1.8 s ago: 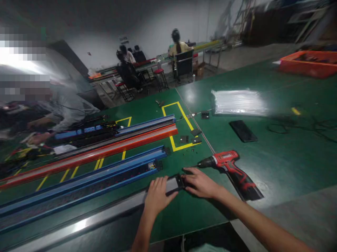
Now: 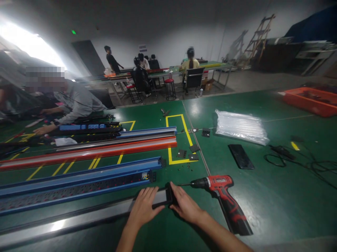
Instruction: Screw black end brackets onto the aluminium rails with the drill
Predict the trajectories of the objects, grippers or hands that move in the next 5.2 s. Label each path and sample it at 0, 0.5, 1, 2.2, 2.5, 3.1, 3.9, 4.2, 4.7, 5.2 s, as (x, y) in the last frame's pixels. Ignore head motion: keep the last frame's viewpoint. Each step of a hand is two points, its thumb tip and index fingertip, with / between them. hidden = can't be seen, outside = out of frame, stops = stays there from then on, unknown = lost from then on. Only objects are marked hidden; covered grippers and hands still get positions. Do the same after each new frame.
red and black cordless drill: (221, 187) (218, 185) (220, 184) (235, 220) (236, 222) stops
silver and black aluminium rail: (79, 221) (86, 216) stops
left hand: (163, 205)/(159, 188) (174, 178)/(173, 171) (185, 171)/(183, 163) (181, 213)/(183, 210) (182, 210)/(182, 209) (182, 212)/(181, 211) (181, 212)/(179, 212) (181, 212)/(179, 212) (181, 212)/(181, 213) (184, 214)/(181, 214)
right hand: (174, 208)/(168, 182) (207, 193)/(206, 183) (228, 209)/(233, 206) outside/(251, 251) outside outside outside outside outside (257, 248)/outside

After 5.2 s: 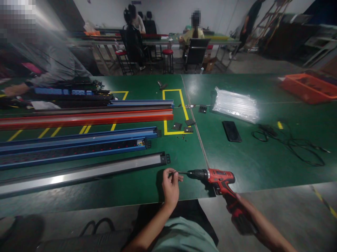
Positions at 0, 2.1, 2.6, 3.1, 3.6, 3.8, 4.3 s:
red and black cordless drill: (221, 178) (212, 155) (208, 152) (206, 153) (204, 151) (204, 150) (204, 148)
small black screw: (177, 172) (170, 149) (168, 150) hidden hidden hidden hidden
left hand: (177, 172)/(174, 172) (168, 183)/(176, 175) (161, 169)/(166, 157) (161, 166)/(164, 158) stops
right hand: (234, 193)/(227, 198) (215, 166)/(208, 162) (211, 163)/(203, 160) (210, 163)/(202, 161) (208, 162)/(200, 160) (208, 159)/(201, 158) (208, 159)/(201, 157)

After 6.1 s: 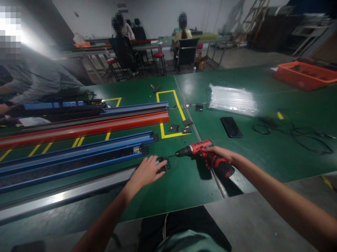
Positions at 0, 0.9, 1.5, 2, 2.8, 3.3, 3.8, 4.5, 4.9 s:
right hand: (202, 150)/(203, 157) (199, 158)/(206, 158) (198, 158)/(204, 159) (198, 158)/(206, 162) (199, 158)/(207, 163) (196, 158)/(205, 163) (192, 159)/(205, 161) (193, 160)/(205, 159) (192, 159)/(203, 158)

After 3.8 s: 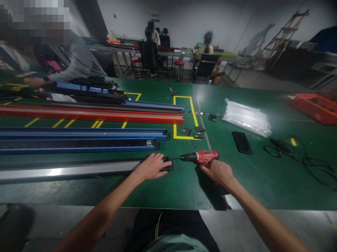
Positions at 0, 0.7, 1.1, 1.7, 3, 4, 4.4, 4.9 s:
right hand: (201, 164)/(212, 169) (201, 165)/(213, 167) (201, 164)/(211, 166) (198, 162)/(207, 164) stops

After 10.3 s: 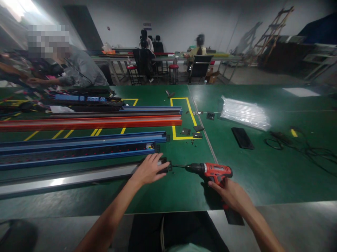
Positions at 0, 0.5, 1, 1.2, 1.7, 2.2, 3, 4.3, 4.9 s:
red and black cordless drill: (217, 174) (223, 184) (231, 197) (229, 195) (227, 194) (228, 197) (227, 196) (235, 192) (219, 164)
small black screw: (173, 172) hidden hidden hidden hidden (173, 179) (176, 180) hidden hidden
left hand: (165, 174)/(169, 163) (174, 182)/(177, 180) (172, 182)/(176, 183) (170, 185)/(175, 185) (166, 188)/(175, 187) (171, 181)/(174, 179) (172, 180)/(175, 180) (179, 188)/(177, 172) (165, 176)/(168, 167)
right hand: (211, 181)/(219, 188) (221, 192)/(227, 199) (237, 199)/(231, 208) (233, 191)/(223, 203) (231, 202)/(221, 199) (234, 211)/(222, 205) (234, 215)/(224, 209) (240, 215)/(229, 208) (221, 179)/(211, 175)

